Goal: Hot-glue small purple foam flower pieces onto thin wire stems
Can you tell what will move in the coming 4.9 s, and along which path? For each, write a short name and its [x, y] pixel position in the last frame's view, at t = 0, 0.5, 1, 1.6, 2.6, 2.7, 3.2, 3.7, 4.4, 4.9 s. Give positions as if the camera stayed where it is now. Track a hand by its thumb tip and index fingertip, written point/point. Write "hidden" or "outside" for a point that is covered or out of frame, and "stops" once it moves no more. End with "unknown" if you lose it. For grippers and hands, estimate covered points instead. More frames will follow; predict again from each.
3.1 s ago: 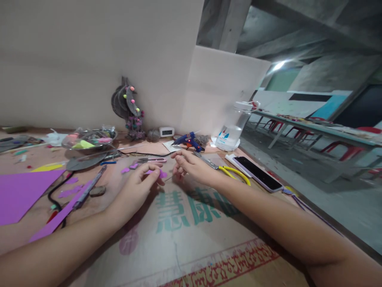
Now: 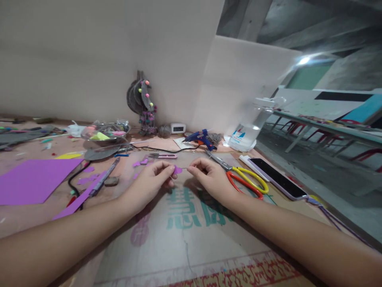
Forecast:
small purple foam flower piece: [177, 171] [173, 165] [180, 169] [173, 166] [185, 183] [186, 184] [167, 159] [169, 161] [171, 164] [173, 165]
gray yarn strand: [196, 161] [204, 159] [212, 157] [179, 167] stops
left hand: [178, 167]/[178, 175] [179, 166]/[176, 169] [180, 169]/[179, 177] [174, 164]/[173, 171] [185, 179]/[183, 188] [187, 182]/[185, 191] [168, 159]/[168, 164] [170, 161]/[169, 168] [172, 163]/[170, 173] [173, 164]/[171, 174]
right hand: [188, 167]/[190, 171] [192, 173]/[188, 175] [221, 143]/[219, 144] [217, 166]/[216, 178] [189, 174]/[189, 176] [189, 174]/[188, 176] [188, 190]/[181, 172] [192, 227]/[170, 214] [202, 218]/[189, 183] outside

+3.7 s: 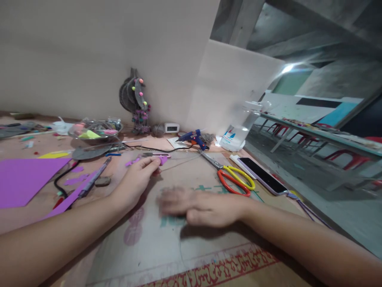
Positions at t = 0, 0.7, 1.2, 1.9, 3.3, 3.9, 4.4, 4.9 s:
blue hot glue gun: [192, 138] [192, 138] [192, 138] [192, 138] [202, 127] [210, 163] [207, 170] [202, 166]
small purple foam flower piece: [163, 160] [165, 163] [167, 164] [174, 171] [170, 165] [167, 165] [170, 169] [184, 179]
left hand: [164, 160]/[163, 167] [166, 162]/[164, 172] [167, 163]/[165, 173] [173, 170]/[173, 179] [170, 163]/[166, 174] [168, 164]/[163, 174] [167, 167]/[166, 178] [179, 178]/[181, 188]
right hand: [185, 222]/[164, 212] [195, 214]/[183, 181] outside [178, 174]/[170, 161] [200, 133]/[201, 135] [203, 171]/[202, 174] [197, 174]/[198, 174] [188, 175]/[192, 178]

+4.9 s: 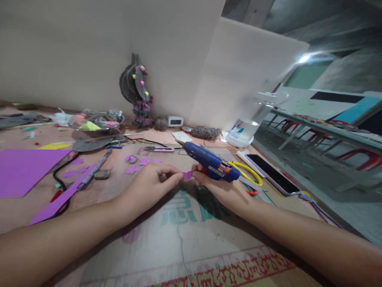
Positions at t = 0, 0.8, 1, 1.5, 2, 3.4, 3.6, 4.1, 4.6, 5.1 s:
blue hot glue gun: [209, 162] [208, 168] [208, 169] [207, 171] [207, 170] [206, 170] [207, 171] [206, 170] [207, 169] [217, 151]
small purple foam flower piece: [187, 175] [170, 160] [170, 159] [170, 160] [170, 160] [171, 160] [170, 160] [171, 160] [171, 160] [171, 157]
left hand: [183, 175]/[184, 185] [165, 160]/[162, 169] [166, 160]/[162, 169] [166, 160]/[163, 169] [166, 160]/[163, 169] [167, 160]/[163, 169] [167, 159]/[163, 169] [167, 160]/[164, 167] [168, 159]/[165, 168] [167, 157]/[163, 165]
right hand: [193, 171]/[196, 175] [200, 175]/[201, 177] [200, 175]/[199, 175] [196, 178]/[191, 168] [196, 178]/[191, 169] [198, 176]/[197, 173] [197, 179]/[197, 176] [197, 177]/[198, 176] [198, 174]/[196, 172] [210, 157]/[204, 167]

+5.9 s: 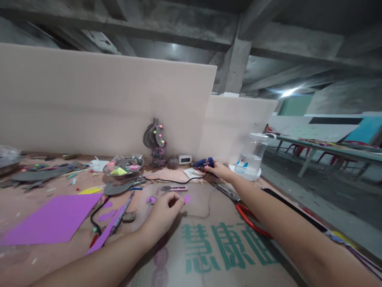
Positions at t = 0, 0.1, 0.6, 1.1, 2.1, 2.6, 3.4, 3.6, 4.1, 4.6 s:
blue hot glue gun: [204, 163] [203, 166] [206, 170] [206, 170] [206, 170] [206, 170] [203, 168] [198, 164] [194, 166] [195, 168]
gray yarn strand: [209, 206] [209, 206] [209, 206] [209, 206] [210, 194] stops
right hand: [204, 168]/[205, 170] [204, 170]/[205, 172] [210, 186]/[208, 180] [197, 214]/[197, 217] [200, 224]/[196, 222] [220, 170]/[219, 173] [211, 175]/[210, 174] [205, 170]/[206, 171] [200, 173]/[200, 170] [225, 177]/[222, 178]

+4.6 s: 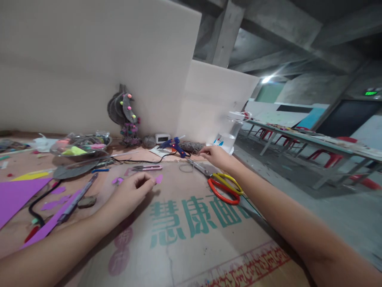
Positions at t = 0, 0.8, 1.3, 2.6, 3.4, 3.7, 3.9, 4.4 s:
small purple foam flower piece: [158, 179] [158, 180] [160, 182] [169, 195] stops
thin wire stem: hidden [179, 207] [176, 195] [170, 201] [168, 199] [169, 198] [169, 199] hidden
left hand: [157, 179]/[152, 188] [156, 180]/[153, 189] [157, 181]/[155, 191] [166, 194]/[164, 202] [162, 192]/[162, 200] stops
right hand: [201, 154]/[199, 156] [187, 200]/[167, 199] [177, 190]/[170, 195] [169, 194]/[165, 193] [171, 194]/[171, 194] [170, 194]/[171, 195] [169, 196]/[171, 196] [169, 193]/[167, 194]

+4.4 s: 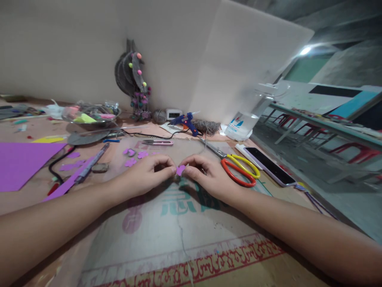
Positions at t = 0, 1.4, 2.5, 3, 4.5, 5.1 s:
left hand: [175, 169]/[175, 176] [178, 175]/[181, 164] [179, 176]/[179, 168] [176, 173]/[178, 170] [178, 165]/[176, 173] [175, 168]/[173, 176]

